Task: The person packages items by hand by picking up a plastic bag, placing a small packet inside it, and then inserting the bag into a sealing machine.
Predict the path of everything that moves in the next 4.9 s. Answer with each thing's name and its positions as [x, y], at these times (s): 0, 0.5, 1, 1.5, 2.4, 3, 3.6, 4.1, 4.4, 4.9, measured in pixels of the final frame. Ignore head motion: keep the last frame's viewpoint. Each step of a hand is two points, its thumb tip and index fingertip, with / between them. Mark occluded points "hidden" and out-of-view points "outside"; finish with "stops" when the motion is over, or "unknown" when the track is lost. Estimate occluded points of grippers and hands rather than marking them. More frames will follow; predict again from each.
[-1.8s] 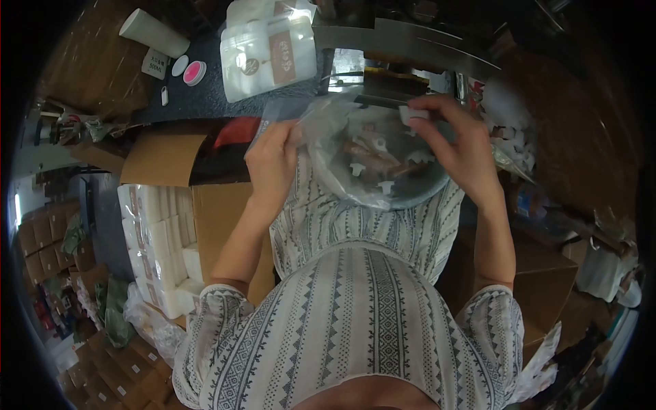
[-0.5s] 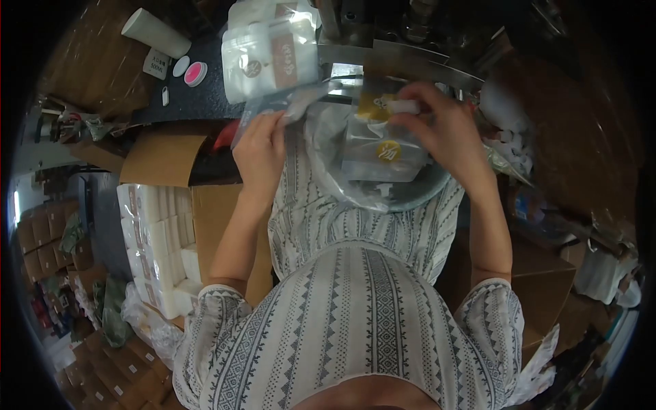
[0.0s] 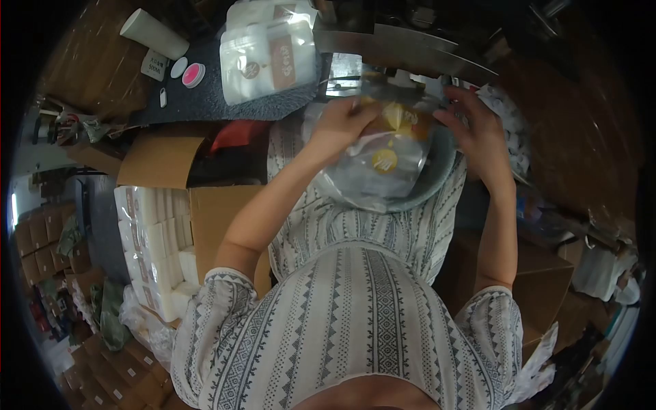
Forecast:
clear pouch with yellow label: [269, 64] [273, 72] [296, 114] [366, 136] [382, 131] hidden hidden hidden hidden hidden
clear pouch with yellow label: hidden hidden [271, 64] [271, 64] [279, 105] [384, 131] [387, 129] [387, 129] hidden hidden
clear pouch with yellow label: hidden hidden hidden hidden hidden [270, 72] [271, 82] [273, 91] [299, 113] [380, 149]
white plastic spout: [402, 80] [397, 89] [392, 98] hidden hidden hidden hidden hidden hidden hidden
white plastic spout: hidden hidden [500, 118] [407, 118] hidden hidden hidden hidden hidden hidden
white plastic spout: hidden hidden hidden hidden [406, 109] hidden hidden [403, 135] hidden hidden
white plastic spout: hidden hidden hidden hidden hidden hidden hidden hidden [454, 108] [409, 103]
left hand: [378, 110]/[377, 116] [313, 107]/[293, 77] [296, 123]/[295, 119] [368, 147]/[363, 142] [277, 123]/[272, 116] [383, 97]/[386, 104] [296, 118]/[290, 90] [287, 114]/[288, 97] [303, 128]/[304, 124] [377, 141]/[371, 140]
right hand: [440, 113]/[446, 89] [474, 122]/[472, 116] [483, 107]/[494, 100] [398, 131]/[399, 113] [416, 114]/[414, 96] [459, 114]/[463, 98] [473, 113]/[477, 104] [471, 102]/[473, 92] [465, 117]/[463, 101] [425, 121]/[422, 104]

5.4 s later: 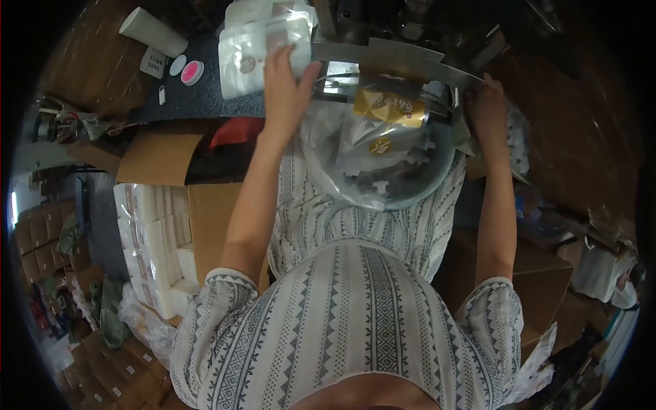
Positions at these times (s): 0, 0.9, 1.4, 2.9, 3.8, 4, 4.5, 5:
clear pouch with yellow label: [264, 59] [368, 142] [386, 126] hidden hidden hidden hidden hidden
clear pouch with yellow label: hidden [266, 58] [266, 58] [337, 177] [332, 178] [333, 183] [350, 162] [378, 147]
white plastic spout: hidden hidden hidden hidden hidden hidden [404, 146] [396, 87]
left hand: [321, 71]/[307, 62] [365, 145]/[364, 137] [329, 69]/[314, 59] [326, 162]/[331, 163] [324, 165]/[327, 164] [324, 169]/[327, 168] [342, 159]/[342, 155] [372, 126]/[371, 131]
right hand: [470, 85]/[474, 72] [409, 128]/[398, 111] [473, 94]/[473, 83] [392, 172]/[397, 152] [393, 179]/[394, 173] [389, 177]/[391, 172] [397, 157]/[402, 141] [424, 121]/[429, 96]

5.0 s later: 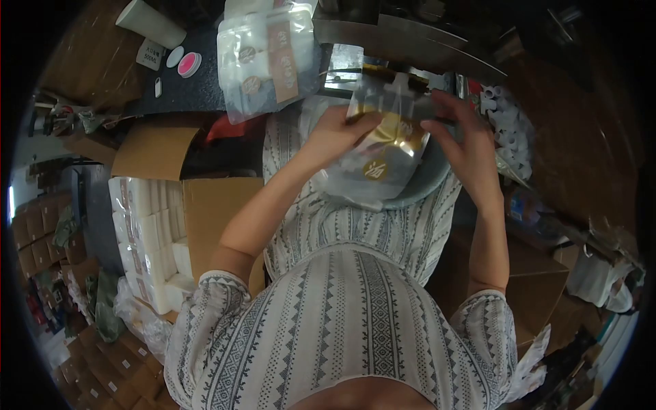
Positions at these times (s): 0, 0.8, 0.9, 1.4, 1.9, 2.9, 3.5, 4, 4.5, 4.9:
clear pouch with yellow label: [379, 146] [383, 126] [383, 126] hidden hidden hidden hidden hidden hidden hidden
clear pouch with yellow label: [266, 77] [270, 100] [295, 114] [383, 132] [385, 128] hidden hidden hidden hidden hidden
clear pouch with yellow label: hidden [265, 49] [265, 49] [265, 49] [266, 44] [323, 124] [385, 126] [385, 126] [385, 126] hidden
clear pouch with yellow label: hidden hidden hidden hidden hidden [261, 69] [261, 69] [281, 100] [336, 125] [380, 140]
white plastic spout: hidden [479, 114] [426, 115] hidden hidden hidden hidden hidden hidden hidden
white plastic spout: hidden hidden hidden hidden hidden hidden hidden hidden [416, 116] [399, 79]
left hand: [374, 123]/[372, 129] [274, 117]/[270, 107] [294, 125]/[293, 120] [381, 96]/[384, 106] [284, 31]/[269, 14] [324, 138]/[323, 134] [349, 87]/[337, 85] [282, 118]/[281, 114] [322, 136]/[322, 127] [381, 126]/[380, 125]
right hand: [428, 122]/[435, 96] [481, 121]/[482, 103] [436, 126]/[435, 102] [447, 112]/[449, 91] [503, 142]/[509, 140] [384, 130]/[379, 105] [483, 116]/[487, 103] [478, 120]/[483, 111] [429, 123]/[435, 115] [444, 112]/[452, 93]

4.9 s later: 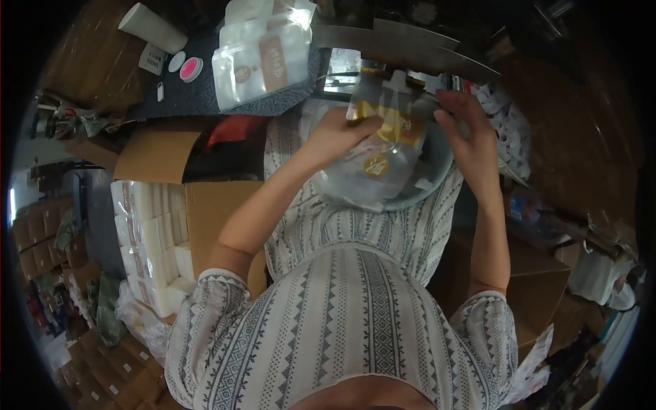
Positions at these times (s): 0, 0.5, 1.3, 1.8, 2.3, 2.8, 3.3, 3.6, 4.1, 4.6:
clear pouch with yellow label: [379, 141] [382, 128] [382, 128] hidden hidden hidden hidden hidden hidden hidden
clear pouch with yellow label: [260, 69] [259, 70] [328, 123] [384, 127] [385, 131] [385, 131] hidden hidden hidden hidden
clear pouch with yellow label: hidden hidden [260, 68] [260, 68] [262, 96] [311, 122] [381, 144] [381, 132] [373, 135] hidden
clear pouch with yellow label: hidden hidden hidden hidden hidden [266, 79] [266, 79] [266, 79] [281, 119] [383, 127]
white plastic spout: hidden hidden hidden hidden hidden [396, 113] [402, 83] hidden hidden hidden
left hand: [379, 128]/[379, 128] [298, 95]/[287, 72] [328, 134]/[327, 127] [382, 95]/[384, 105] [286, 115]/[278, 100] [313, 131]/[314, 124] [380, 118]/[377, 129] [362, 88]/[362, 95] [280, 127]/[279, 122] [382, 99]/[380, 112]
right hand: [440, 113]/[448, 94] [478, 105]/[478, 91] [413, 127]/[413, 105] [466, 124]/[470, 101] [487, 117]/[484, 107] [398, 118]/[404, 102] [442, 109]/[449, 90] [487, 129]/[488, 122] [383, 113]/[377, 96] [457, 116]/[463, 98]

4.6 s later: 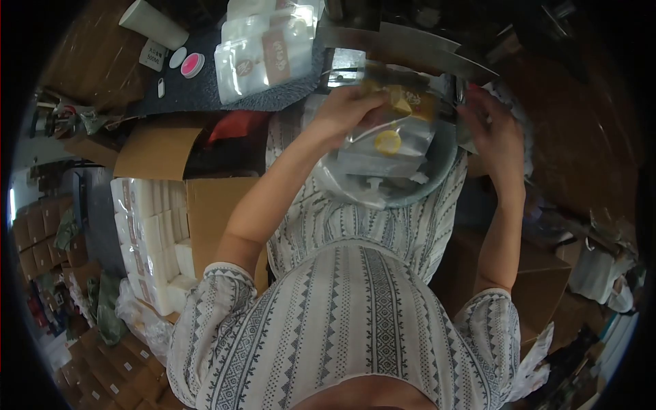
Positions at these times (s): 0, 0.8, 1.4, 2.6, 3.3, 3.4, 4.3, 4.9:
clear pouch with yellow label: [262, 63] [286, 103] [385, 134] hidden hidden hidden hidden hidden
clear pouch with yellow label: hidden [263, 61] [263, 61] [383, 135] [385, 123] [385, 123] hidden hidden
clear pouch with yellow label: hidden hidden hidden [263, 59] [266, 86] [267, 88] [386, 129] [387, 123]
clear pouch with yellow label: hidden hidden hidden hidden hidden hidden [264, 59] [273, 93]
white plastic spout: hidden [466, 104] [403, 71] hidden hidden hidden hidden hidden
white plastic spout: hidden hidden hidden hidden [491, 122] [484, 117] [400, 69] hidden
left hand: [386, 95]/[384, 108] [287, 117]/[287, 112] [382, 112]/[378, 115] [380, 101]/[380, 111] [293, 111]/[287, 86] [289, 109]/[287, 87] [384, 99]/[387, 102] [284, 109]/[279, 102]
right hand: [461, 112]/[467, 94] [467, 116]/[469, 96] [451, 111]/[450, 88] [441, 110]/[444, 86] [488, 128]/[494, 124] [477, 121]/[475, 110] [449, 110]/[451, 94] [469, 112]/[476, 97]

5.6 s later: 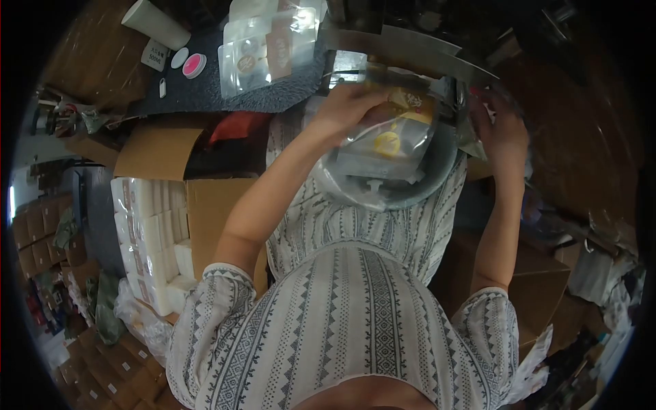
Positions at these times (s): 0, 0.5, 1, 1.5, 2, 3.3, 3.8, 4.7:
clear pouch with yellow label: [264, 59] [270, 92] [352, 137] [387, 128] [387, 123] hidden hidden hidden
clear pouch with yellow label: hidden hidden [270, 44] [270, 44] [274, 91] [385, 128] [385, 128] hidden
clear pouch with yellow label: hidden hidden hidden hidden [271, 42] [271, 37] [267, 85] [376, 151]
white plastic spout: hidden hidden hidden hidden hidden hidden [490, 124] [405, 96]
left hand: [385, 88]/[388, 97] [292, 105]/[287, 90] [352, 141]/[349, 137] [375, 90]/[372, 94] [287, 110]/[283, 100] [300, 24]/[285, 1] [304, 114]/[287, 84] [370, 139]/[368, 142]
right hand: [470, 110]/[476, 97] [482, 120]/[485, 112] [398, 134]/[394, 110] [484, 108]/[488, 99] [487, 128]/[491, 118] [495, 134]/[500, 127] [496, 127]/[497, 122] [414, 106]/[425, 98]

